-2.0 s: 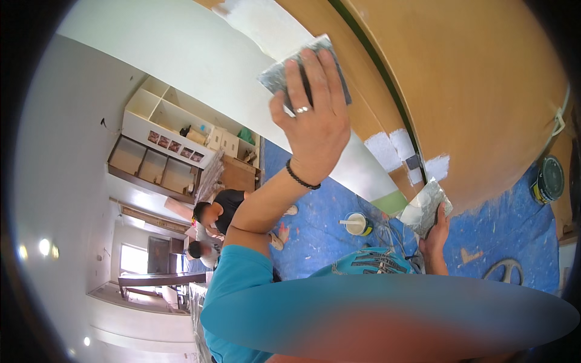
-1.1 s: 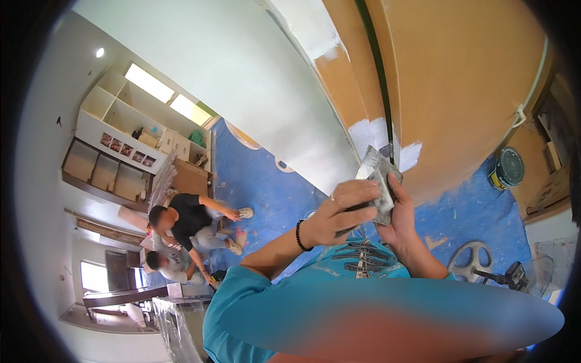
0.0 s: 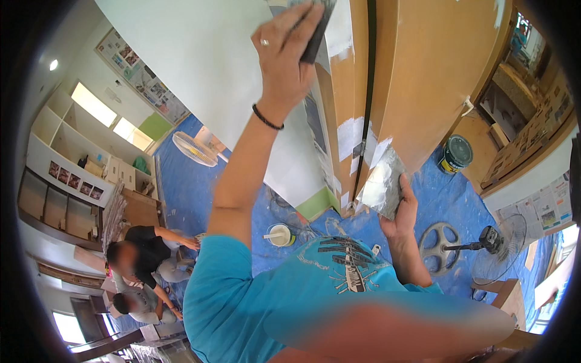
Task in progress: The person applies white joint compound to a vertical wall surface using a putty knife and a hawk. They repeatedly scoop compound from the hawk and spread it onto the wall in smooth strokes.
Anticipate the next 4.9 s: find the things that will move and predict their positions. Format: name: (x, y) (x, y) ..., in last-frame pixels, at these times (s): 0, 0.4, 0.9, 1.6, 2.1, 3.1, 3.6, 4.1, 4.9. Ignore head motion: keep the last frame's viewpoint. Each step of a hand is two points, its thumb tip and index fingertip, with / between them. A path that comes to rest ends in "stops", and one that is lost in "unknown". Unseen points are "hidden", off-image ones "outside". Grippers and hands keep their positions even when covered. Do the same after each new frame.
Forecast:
small metal putty scraper: (317, 32) (329, 140) (318, 62) (332, 49) (387, 182) (338, 57) (318, 125) (346, 170) (354, 39)
wide metal plate (hawk) with compound: (383, 184) (372, 179) (381, 175) (380, 178) (381, 168) (411, 176) (398, 172) (401, 176) (384, 184)
left hand: (309, 34)/(318, 9) (319, 152)/(334, 132) (321, 90)/(342, 55) (335, 64)/(353, 31) (381, 202)/(402, 186) (338, 68)/(343, 53) (310, 134)/(300, 101) (344, 153)/(341, 149) (346, 8)/(356, 23)
right hand: (403, 176)/(389, 165) (391, 168)/(374, 160) (397, 164)/(381, 155) (397, 168)/(380, 160) (392, 164)/(374, 159) (426, 170)/(413, 157) (415, 164)/(401, 153) (415, 165)/(398, 159) (400, 174)/(386, 171)

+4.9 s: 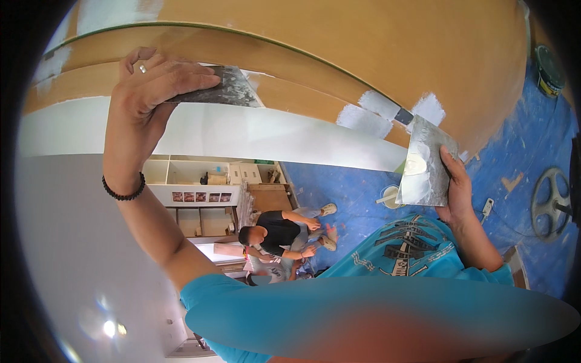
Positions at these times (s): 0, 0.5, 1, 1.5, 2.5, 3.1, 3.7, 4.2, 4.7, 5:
small metal putty scraper: (221, 87) (269, 99) (354, 153) (365, 181) (393, 184) (390, 162) (340, 69) outside outside outside
wide metal plate (hawk) with compound: (428, 164) (425, 168) (420, 158) (417, 162) (422, 157) (441, 128) (493, 113) (540, 151) stops
left hand: (180, 90)/(204, 79) (231, 95)/(260, 90) (335, 156)/(343, 137) (352, 184)/(357, 173) (390, 203)/(394, 196) (392, 178)/(396, 159) (349, 82)/(352, 69) outside outside outside
right hand: (445, 147)/(432, 143) (443, 150)/(431, 146) (435, 142)/(420, 138) (428, 148)/(415, 144) (427, 148)/(414, 146) (451, 124)/(451, 102) (508, 114)/(512, 94) (554, 156)/(557, 142) stops

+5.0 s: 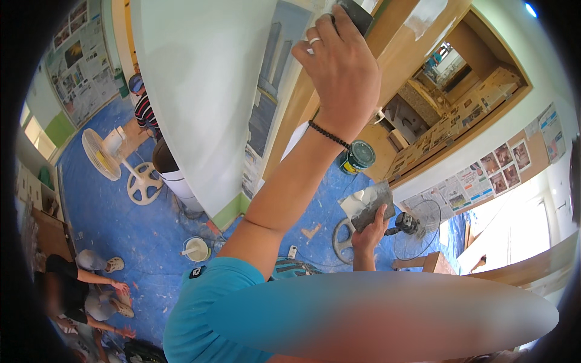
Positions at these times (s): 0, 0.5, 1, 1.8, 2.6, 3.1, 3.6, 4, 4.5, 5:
small metal putty scraper: (352, 18) (348, 42) (341, 68) (359, 206) (348, 22) (342, 55) (320, 87) (304, 113) (313, 218) (288, 176)
wide metal plate (hawk) with compound: (368, 206) (368, 210) (368, 208) (353, 192) (358, 204) (354, 202) (354, 203) (349, 202) (320, 193) (351, 172)
left hand: (351, 44)/(342, 11) (346, 67)/(335, 32) (345, 90)/(336, 53) (333, 210)/(365, 194) (319, 11)/outside (313, 56)/(338, 33) (288, 93)/(320, 73) (276, 119)/(302, 99) (302, 233)/(324, 220) (279, 179)/(287, 169)
right hand: (386, 206)/(383, 200) (387, 210)/(385, 203) (386, 208)/(383, 202) (361, 199)/(351, 190) (371, 198)/(361, 191) (367, 197)/(354, 189) (366, 197)/(356, 192) (361, 195)/(350, 189) (332, 192)/(317, 187) (370, 172)/(360, 161)

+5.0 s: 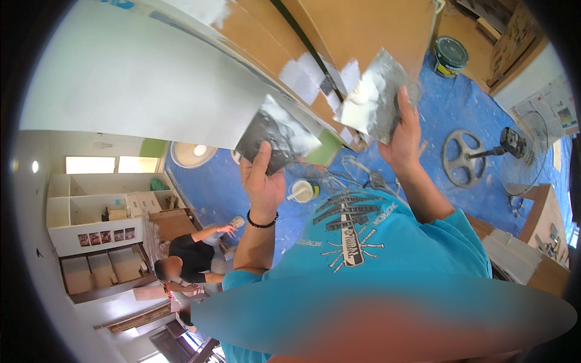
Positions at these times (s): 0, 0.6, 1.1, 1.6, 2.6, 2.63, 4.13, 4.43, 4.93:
small metal putty scraper: (275, 138) (323, 134) (331, 147) (254, 169) (272, 177) (273, 176) hidden hidden hidden
wide metal plate (hawk) with compound: (376, 98) (356, 130) (355, 120) (318, 119) (317, 125) (315, 125) (430, 120) stops
left hand: (263, 147)/(272, 131) (304, 130)/(306, 120) (328, 168)/(343, 149) (250, 180)/(249, 161) (258, 182)/(270, 169) (260, 182)/(272, 168) unknown
right hand: (405, 92)/(388, 78) (361, 118)/(347, 111) (362, 105)/(342, 105) (340, 111)/(327, 96) (334, 130)/(326, 116) (333, 131)/(324, 116) (459, 132)/(447, 112) (456, 130)/(445, 112) (456, 128)/(445, 110)

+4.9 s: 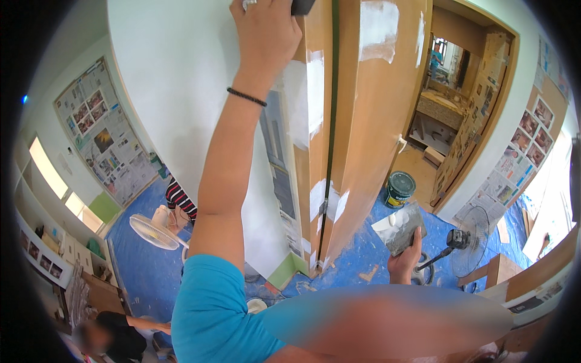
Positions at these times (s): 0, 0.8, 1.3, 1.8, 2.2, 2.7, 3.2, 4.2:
small metal putty scraper: (303, 5) (307, 22) (309, 33) (307, 35) (305, 37) (303, 40) (279, 203) (250, 49)
wide metal plate (hawk) with compound: (399, 229) (400, 230) (397, 229) (399, 229) (395, 229) (386, 228) (335, 226) (346, 216)
left hand: (280, 11)/outside outside (281, 53)/(301, 16) outside outside (280, 54)/(296, 17) (269, 216)/(271, 192) (249, 70)/(282, 42)
right hand: (420, 229)/(411, 221) (420, 230)/(410, 223) (418, 229)/(409, 221) (419, 229)/(410, 221) (416, 229)/(407, 221) (406, 226)/(397, 218) (356, 217)/(339, 211) (362, 209)/(349, 202)

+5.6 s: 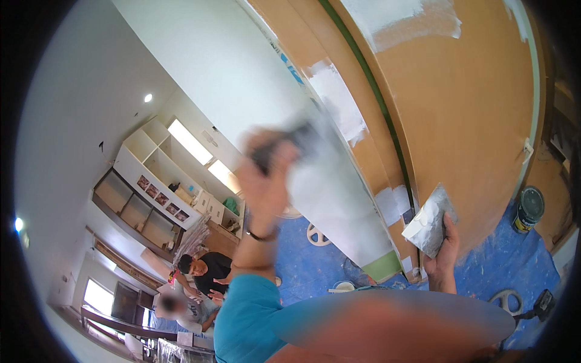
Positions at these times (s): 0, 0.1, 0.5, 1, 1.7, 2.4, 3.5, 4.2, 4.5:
small metal putty scraper: (289, 145) (363, 206) (369, 243) (382, 240) (382, 243) (400, 239) (322, 219) hidden hidden
wide metal plate (hawk) with compound: (430, 222) (421, 227) (426, 227) (441, 219) (445, 224) (426, 230) (431, 223) (423, 208) (422, 208)
left hand: (288, 140)/(281, 131) (349, 188)/(352, 179) (365, 227)/(374, 223) (369, 233)/(376, 226) (370, 236)/(376, 230) (385, 255)/(401, 248) (315, 224)/(325, 208) outside outside
right hand: (447, 214)/(433, 205) (437, 217)/(422, 209) (441, 216)/(427, 207) (466, 222)/(457, 205) (465, 227)/(455, 214) (442, 223)/(427, 215) (444, 237)/(452, 219) (442, 199)/(436, 196) (441, 199)/(434, 196)

